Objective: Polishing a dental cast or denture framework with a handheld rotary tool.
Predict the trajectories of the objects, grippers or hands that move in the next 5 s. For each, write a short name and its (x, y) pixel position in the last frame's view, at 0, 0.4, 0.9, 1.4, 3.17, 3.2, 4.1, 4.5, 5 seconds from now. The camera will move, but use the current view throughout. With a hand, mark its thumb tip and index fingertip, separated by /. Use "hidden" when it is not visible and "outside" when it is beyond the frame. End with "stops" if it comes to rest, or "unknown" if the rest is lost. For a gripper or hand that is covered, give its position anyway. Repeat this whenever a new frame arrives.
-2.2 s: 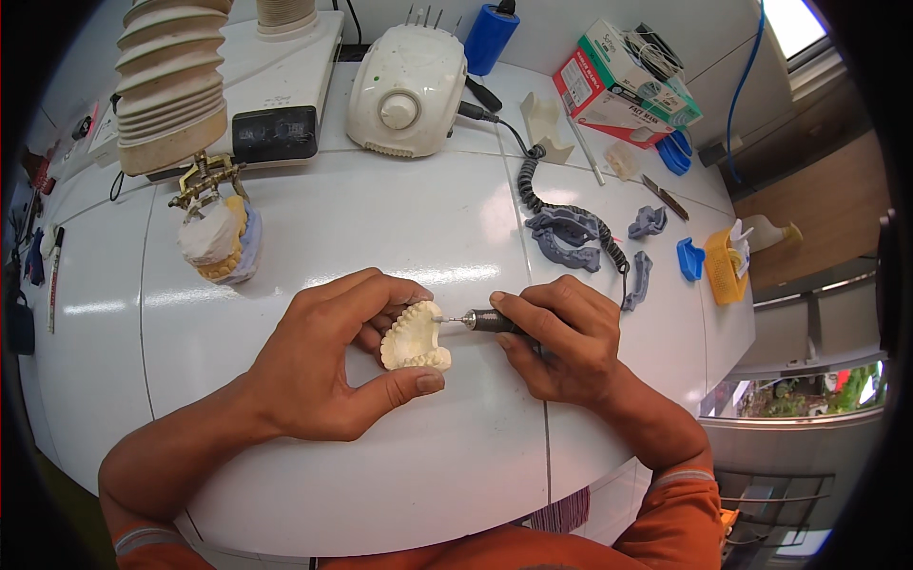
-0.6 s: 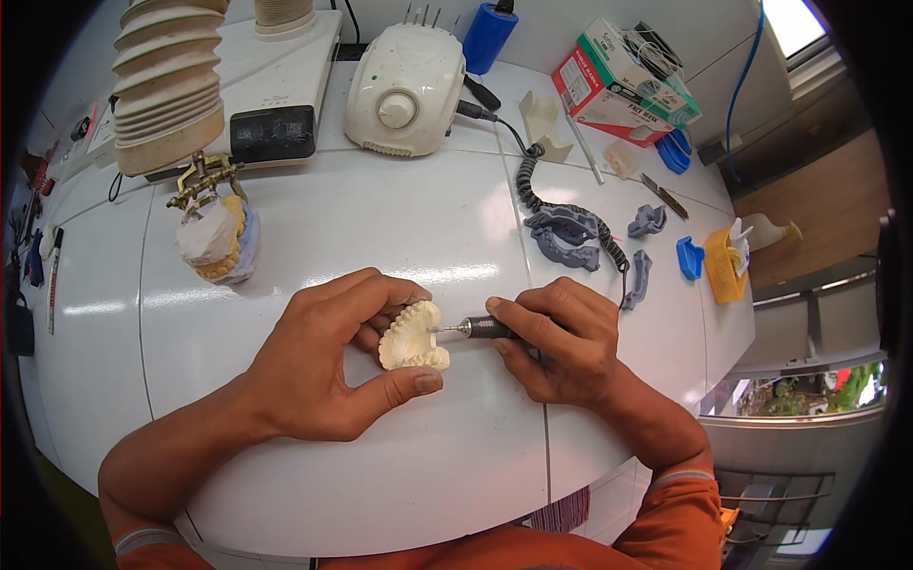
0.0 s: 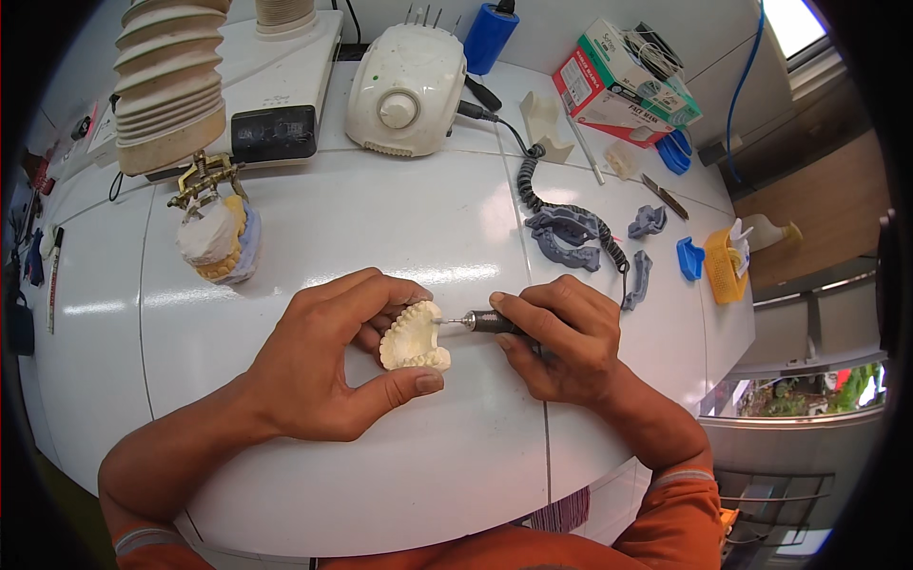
cream dental cast: (412, 338) (412, 338) (412, 335) (412, 336) (412, 341) (410, 341) (407, 358) stops
left hand: (429, 388)/(424, 304) (427, 388)/(423, 304) (427, 386)/(423, 301) (425, 386)/(425, 301) (429, 401)/(413, 301) (429, 402)/(413, 300) (418, 411)/(419, 312) (419, 410)/(420, 312) (413, 406)/(420, 313)
right hand: (503, 335)/(493, 302) (503, 337)/(494, 303) (508, 325)/(503, 289) (506, 334)/(496, 300) (507, 325)/(504, 286) (506, 329)/(503, 289) (501, 349)/(487, 308) stops

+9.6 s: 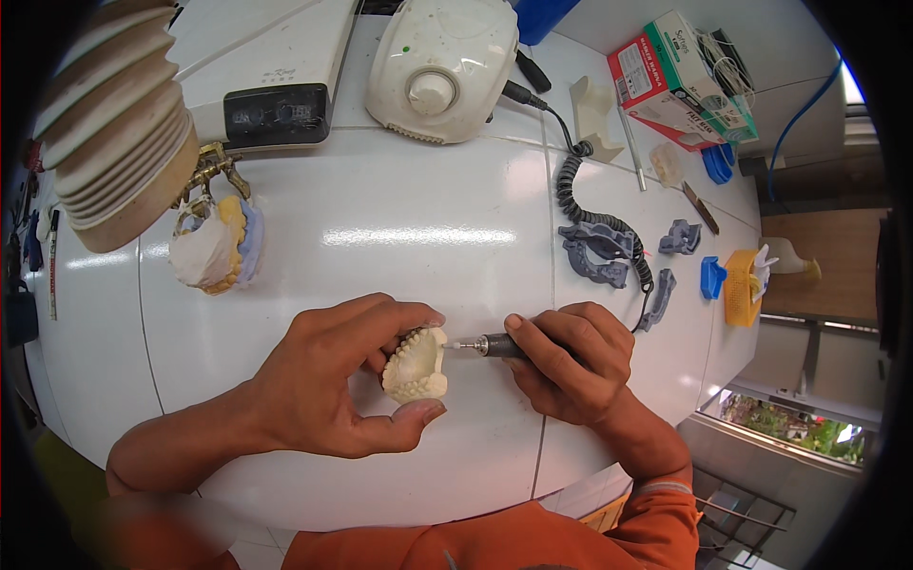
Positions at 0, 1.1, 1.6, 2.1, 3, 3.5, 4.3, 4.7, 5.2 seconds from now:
left hand: (412, 414)/(439, 322) (429, 424)/(435, 329) (426, 423)/(436, 329) (419, 419)/(436, 329) (410, 418)/(433, 325) stops

